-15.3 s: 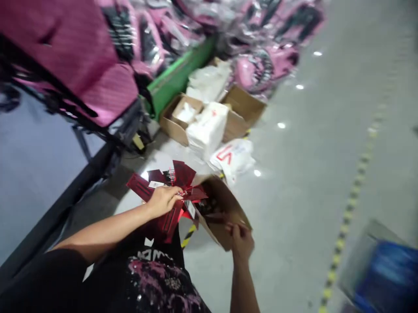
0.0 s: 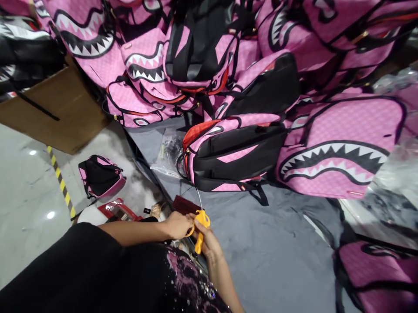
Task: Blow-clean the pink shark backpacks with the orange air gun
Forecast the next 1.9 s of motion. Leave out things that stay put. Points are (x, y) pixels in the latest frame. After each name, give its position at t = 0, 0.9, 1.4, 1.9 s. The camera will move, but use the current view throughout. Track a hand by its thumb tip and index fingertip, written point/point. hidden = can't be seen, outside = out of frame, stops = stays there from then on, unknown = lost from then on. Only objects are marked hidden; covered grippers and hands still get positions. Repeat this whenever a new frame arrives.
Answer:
orange air gun with hose: (201, 226) outside hidden hidden
small stack of dark red tags: (186, 207) outside outside hidden
clear plastic bag of black ties: (168, 154) (164, 235) outside outside
left hand: (190, 231)/(189, 228) (185, 241)/(184, 233) outside unknown
right hand: (194, 221)/(192, 217) outside unknown

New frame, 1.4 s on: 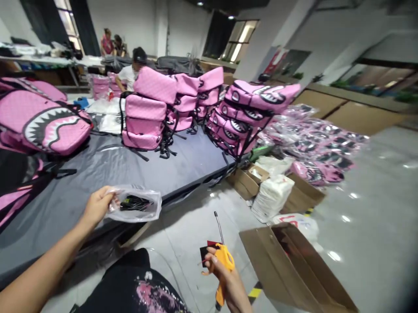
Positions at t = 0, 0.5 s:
orange air gun with hose: (223, 263) (282, 252)
small stack of dark red tags: (208, 254) (266, 237)
clear plastic bag of black ties: (134, 206) (197, 180)
left hand: (115, 194)/(117, 195) (205, 165)/(201, 169)
right hand: (212, 254)/(209, 249) (273, 238)/(270, 239)

